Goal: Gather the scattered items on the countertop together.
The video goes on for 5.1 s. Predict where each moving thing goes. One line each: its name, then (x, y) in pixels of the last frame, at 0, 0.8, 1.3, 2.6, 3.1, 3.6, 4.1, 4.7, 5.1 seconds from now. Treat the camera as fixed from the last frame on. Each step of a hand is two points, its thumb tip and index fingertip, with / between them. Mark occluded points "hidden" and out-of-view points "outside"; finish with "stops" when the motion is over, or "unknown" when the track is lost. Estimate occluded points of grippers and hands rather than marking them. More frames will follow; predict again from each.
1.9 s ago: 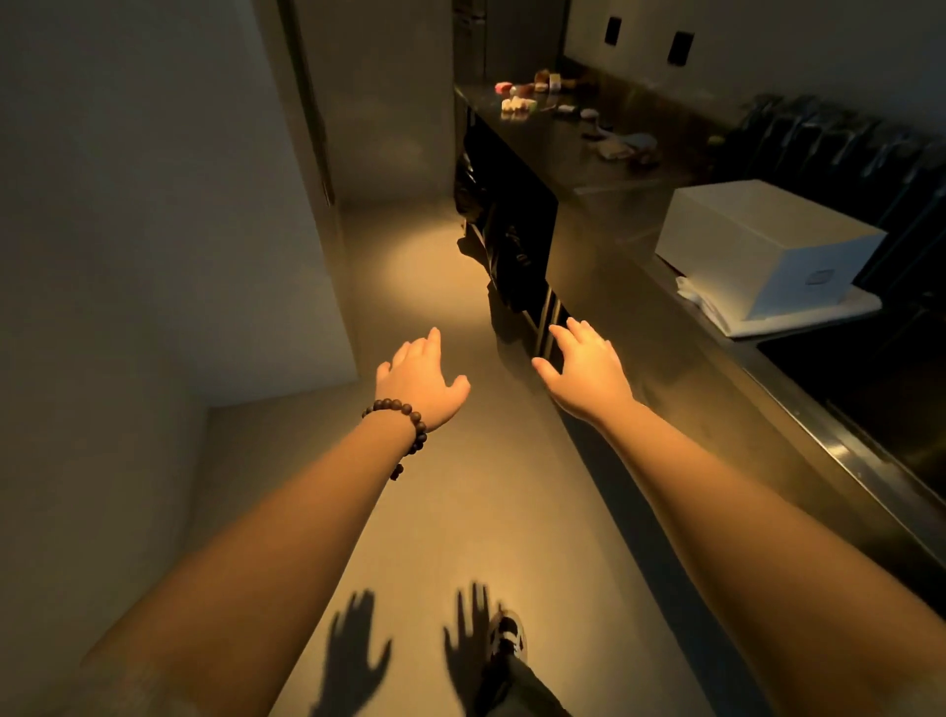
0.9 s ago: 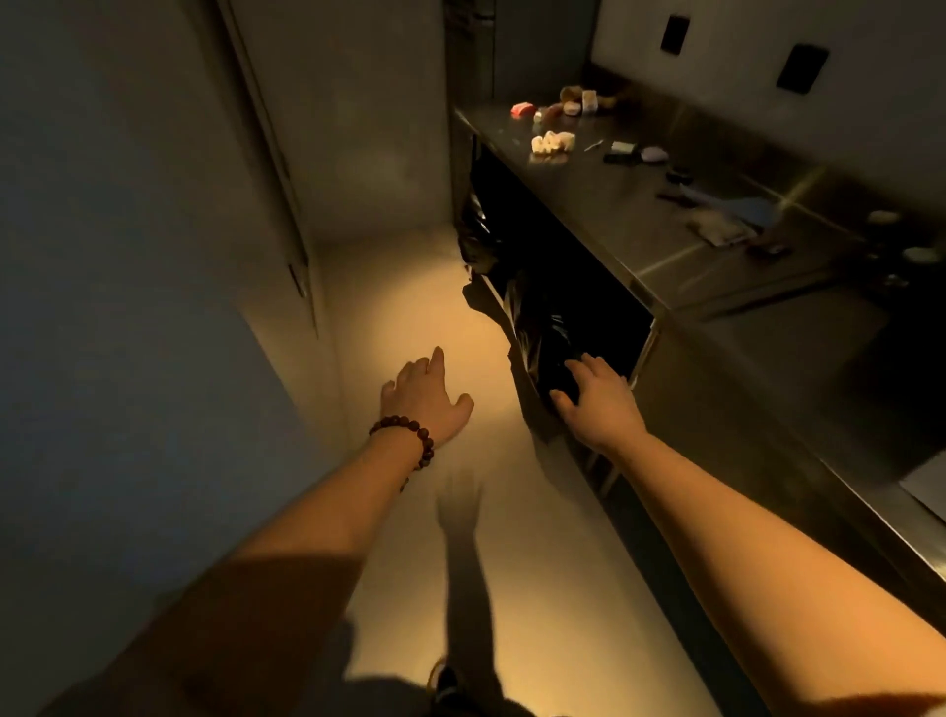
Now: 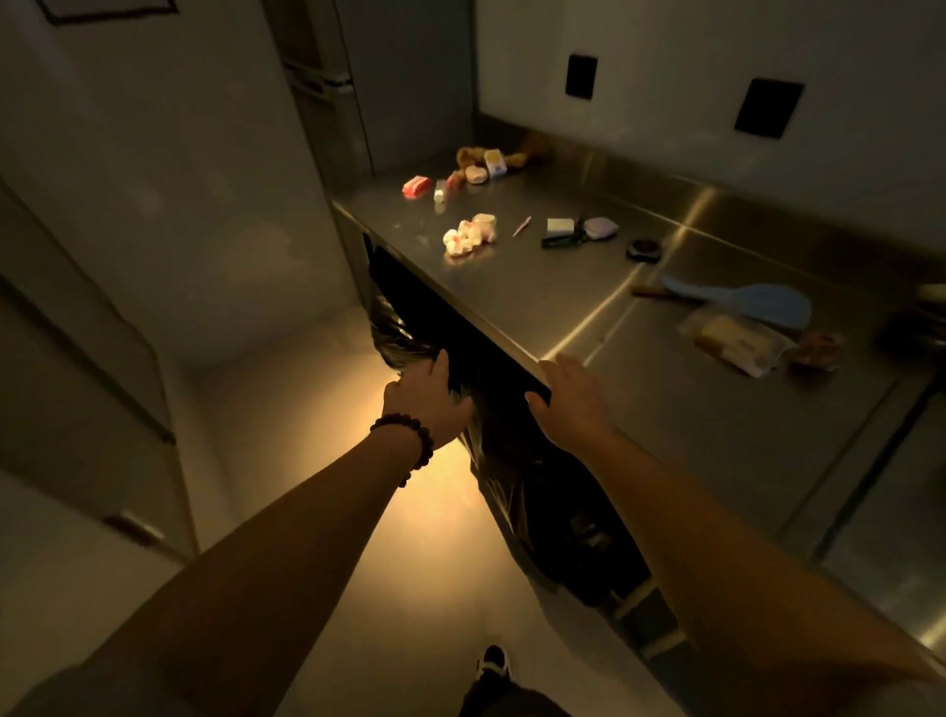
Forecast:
white floral scrunchie: (466, 238) (466, 238) (466, 238) (467, 245) (524, 235) (593, 279) (598, 277) (600, 291) (600, 291)
small clear case with yellow insert: (485, 220) (485, 220) (485, 220) (476, 194) (510, 163) (548, 205) (564, 189) (546, 152) (546, 152)
white charger with black cable: (560, 229) (560, 229) (560, 229) (560, 229) (560, 229) (560, 229) (560, 229) (566, 227) (580, 245)
round black tin: (643, 250) (643, 250) (643, 250) (643, 250) (643, 250) (643, 250) (643, 250) (647, 248) (620, 263)
left hand: (469, 395)/(444, 349) (557, 262)/(552, 236) (520, 231)/(530, 211) (485, 222)/(487, 217) (531, 208)/(538, 200) (566, 263)/(578, 252) (585, 256)/(597, 231) (564, 240)/(563, 214) (570, 251)/(579, 234)
right hand: (528, 392)/(541, 365) (620, 288)/(642, 274) (557, 248)/(582, 242) (474, 239)/(485, 222) (533, 230)/(551, 221) (603, 272)/(622, 271) (613, 259)/(635, 255) (607, 255)/(627, 245) (597, 261)/(613, 257)

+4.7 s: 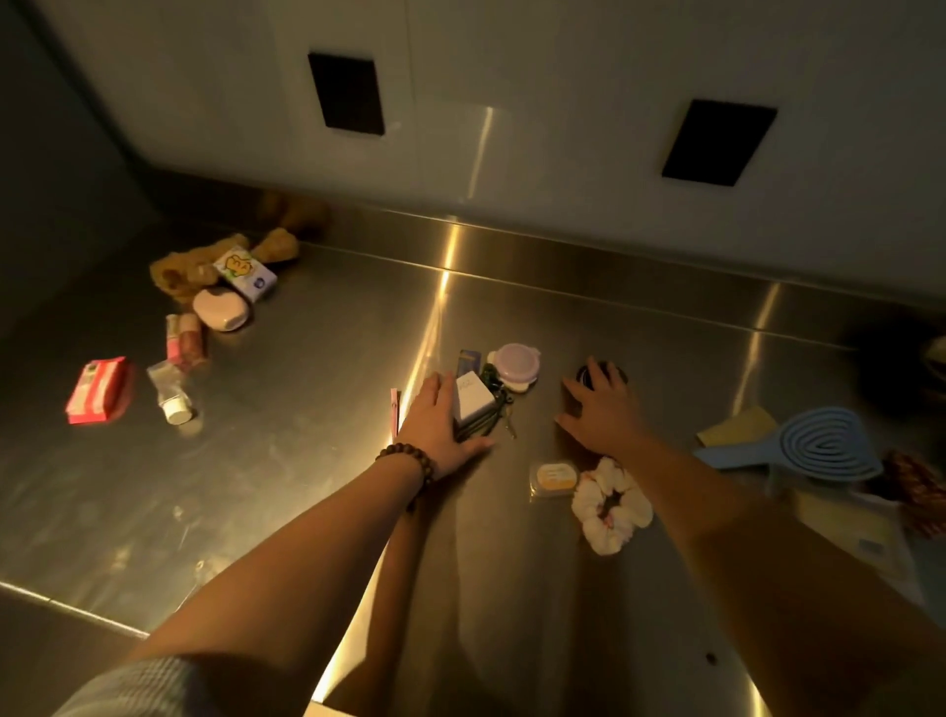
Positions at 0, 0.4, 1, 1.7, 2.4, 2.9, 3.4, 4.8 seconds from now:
white charger with black cable: (473, 398) (525, 436) (546, 463) stops
round black tin: (599, 377) (597, 437) (620, 451) stops
lilac round compact: (514, 365) (514, 365) (510, 363) (567, 378) (584, 388) stops
thin pink stick: (395, 412) (395, 412) (397, 401) (453, 424) (511, 448) stops
blue hairbrush: (806, 446) (806, 446) (806, 446) (806, 446) (806, 446) (806, 446) (806, 446) (772, 437)
yellow item in clear bag: (850, 532) (850, 532) (850, 532) (850, 532) (850, 532) (850, 532) (828, 535) (657, 549)
red checked scrunchie: (916, 492) (916, 492) (916, 492) (916, 492) (916, 492) (913, 483) (899, 477) (774, 511)
left hand: (497, 438)/(452, 371) (525, 464)/(512, 414) (440, 426)/(372, 370) (536, 447)/(496, 393) (631, 446)/(625, 408) (822, 509)/(782, 415) (871, 549)/(804, 437) (725, 468)/(705, 454)
right hand: (555, 413)/(563, 375) (567, 454)/(572, 422) (475, 403)/(487, 344) (541, 415)/(539, 387) (672, 456)/(684, 428) (880, 515)/(940, 476) (845, 506)/(895, 456) (792, 439)/(817, 423)

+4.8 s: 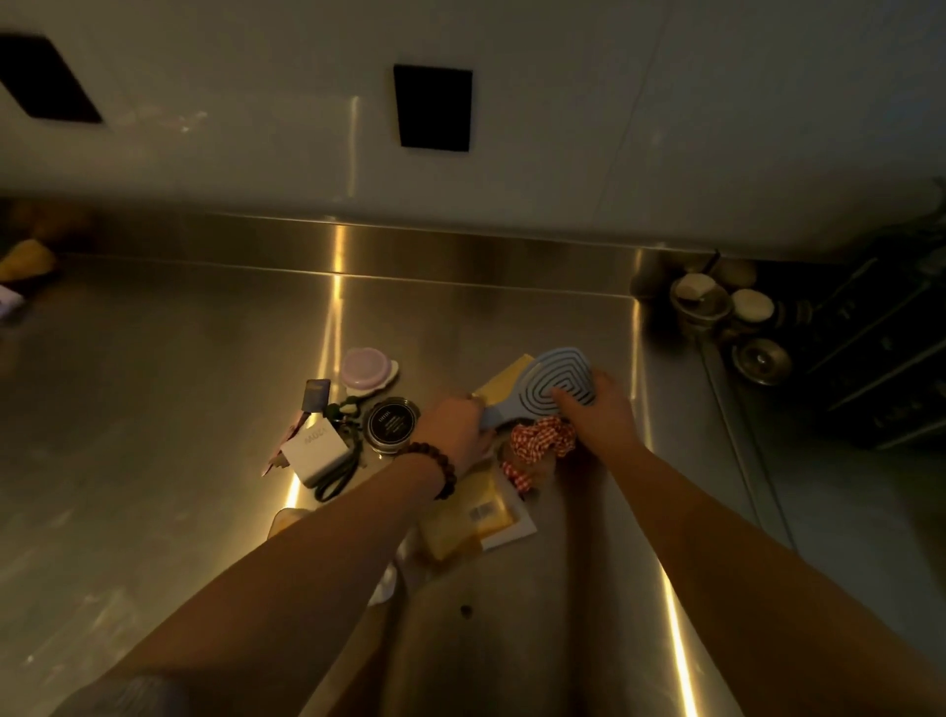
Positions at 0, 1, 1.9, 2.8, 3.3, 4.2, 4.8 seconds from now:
blue hairbrush: (544, 387) (375, 399) (380, 400) (402, 392) (395, 396) stops
yellow brush with wooden handle: (500, 383) (473, 414) (459, 433) stops
left hand: (491, 424)/(480, 414) (360, 465)/(299, 384) (393, 520)/(323, 439) (298, 507)/(238, 445) outside outside outside
right hand: (551, 386)/(581, 368) (476, 367)/(507, 332) (498, 420)/(522, 420) (350, 450)/(353, 413) outside outside outside

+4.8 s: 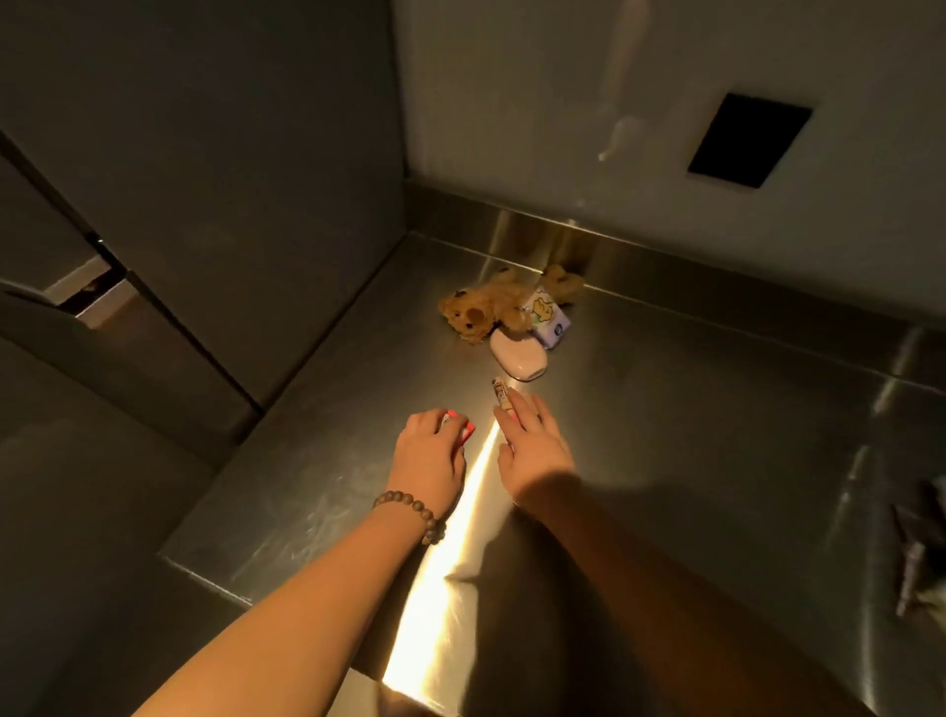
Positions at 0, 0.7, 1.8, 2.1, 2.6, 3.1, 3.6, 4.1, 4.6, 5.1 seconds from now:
brown plush toy: (500, 303) (500, 303) (500, 303) (500, 303) (516, 305) (544, 325) (656, 411) (707, 485) (739, 498) outside
red and white packet: (458, 429) (778, 561) (896, 611) stops
pink oval case: (519, 353) (519, 353) (519, 353) (519, 353) (519, 349) (595, 413) (681, 487) (733, 578) (825, 625) outside
cartoon tissue pack: (545, 318) (545, 318) (545, 318) (545, 318) (548, 314) (578, 335) (716, 454) (769, 537) (862, 586) outside
pair of lip gloss tubes: (504, 398) (855, 578) outside outside outside outside outside outside outside hidden
left hand: (464, 433)/(465, 410) (786, 579)/(798, 553) (807, 546)/(783, 496) (596, 450)/(576, 412) (492, 331)/(473, 272) (517, 345)/(523, 306) (643, 449)/(644, 402) (723, 561)/(708, 503) (766, 593)/(751, 520) outside
right hand: (498, 435)/(497, 392) (851, 629)/(853, 577) (847, 573)/(851, 526) (672, 472)/(675, 432) (492, 350)/(544, 287) (527, 364)/(563, 327) (669, 486)/(698, 445) (731, 590)/(761, 546) (804, 641)/(842, 596) outside

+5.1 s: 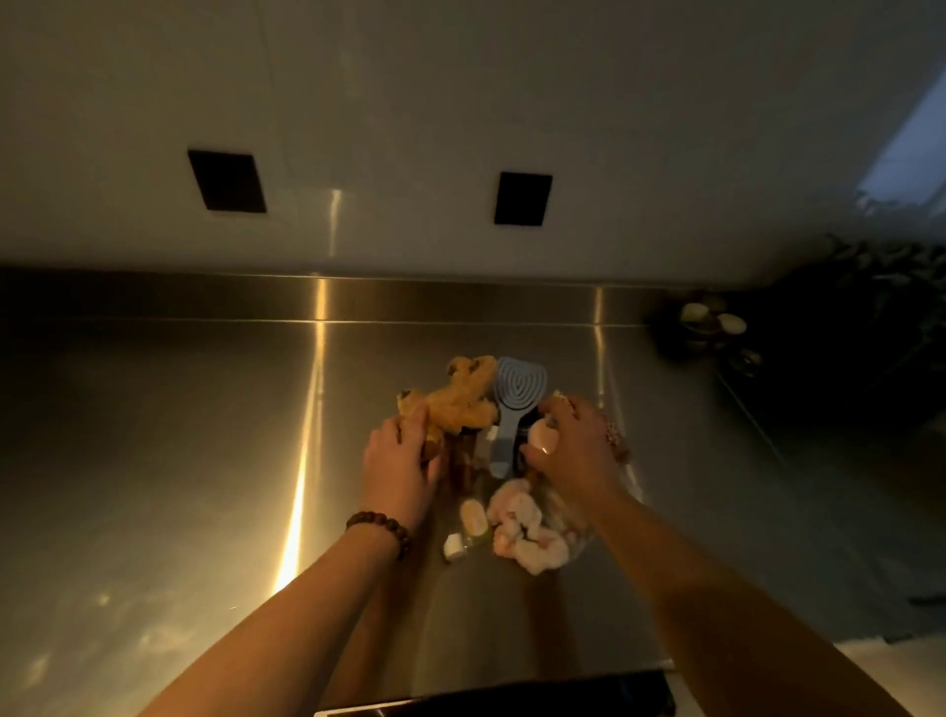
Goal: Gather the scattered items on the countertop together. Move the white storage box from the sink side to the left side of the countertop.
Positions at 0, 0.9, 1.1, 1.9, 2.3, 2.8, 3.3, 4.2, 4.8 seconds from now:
brown plush toy: (451, 402) (473, 427) (475, 423) (471, 450) stops
pink oval case: (542, 436) (538, 462) (546, 463) (539, 458) stops
cartoon tissue pack: (559, 404) (544, 426) (550, 427) (551, 431) (551, 431) hidden hidden hidden hidden
left hand: (441, 447)/(422, 400) (520, 481)/(465, 433) (526, 480)/(470, 430) (761, 605)/(707, 528) outside outside outside outside outside
right hand: (525, 448)/(542, 406) (526, 474)/(543, 413) (541, 475)/(560, 414) (807, 637)/(835, 589) outside outside outside outside outside

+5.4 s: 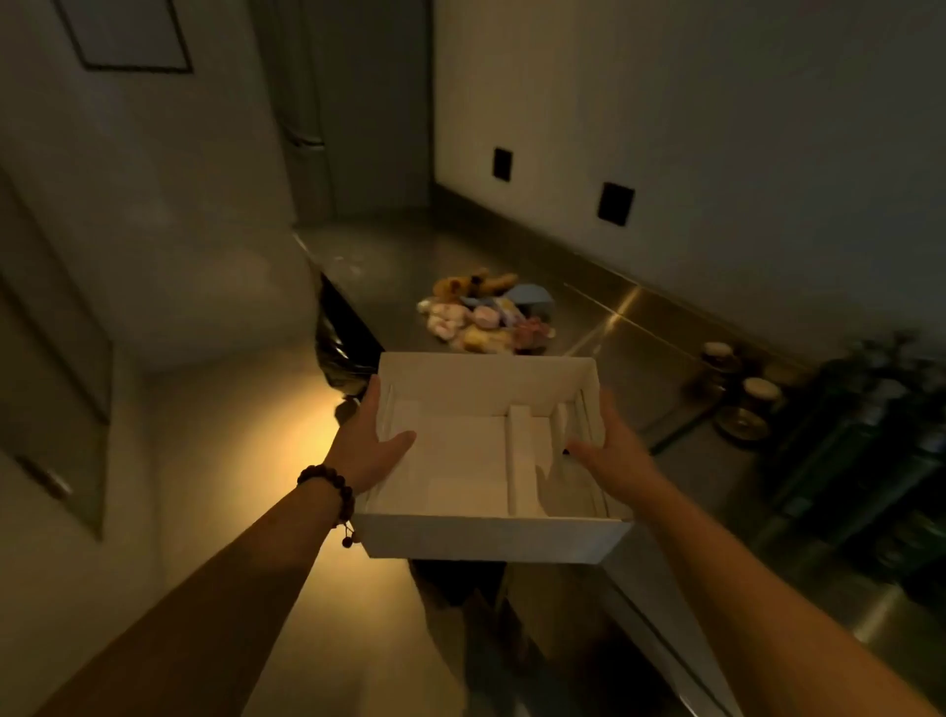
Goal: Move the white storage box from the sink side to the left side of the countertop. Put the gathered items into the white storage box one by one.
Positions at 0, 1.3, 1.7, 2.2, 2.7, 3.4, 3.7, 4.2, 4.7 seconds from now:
white storage box: (488, 458) (370, 203) (372, 201) (387, 202) (403, 201) (392, 186) stops
brown plush toy: (470, 284) (470, 284) (470, 284) (470, 284) (470, 284) (470, 284) (475, 280) (479, 218) (433, 176)
left hand: (416, 425)/(378, 366) (336, 203)/(314, 178) (348, 206)/(334, 186) (381, 214)/(373, 194) (401, 221)/(388, 198) (440, 228)/(448, 208) (446, 295)/(469, 268) (460, 214)/(468, 208) (426, 157)/(431, 161)
right hand: (557, 436)/(576, 381) (413, 208)/(425, 187) (414, 214)/(430, 197) (443, 230)/(457, 208) (463, 234)/(479, 217) (480, 252)/(496, 250) (452, 266)/(472, 273) (464, 218)/(498, 189) (422, 190)/(434, 148)

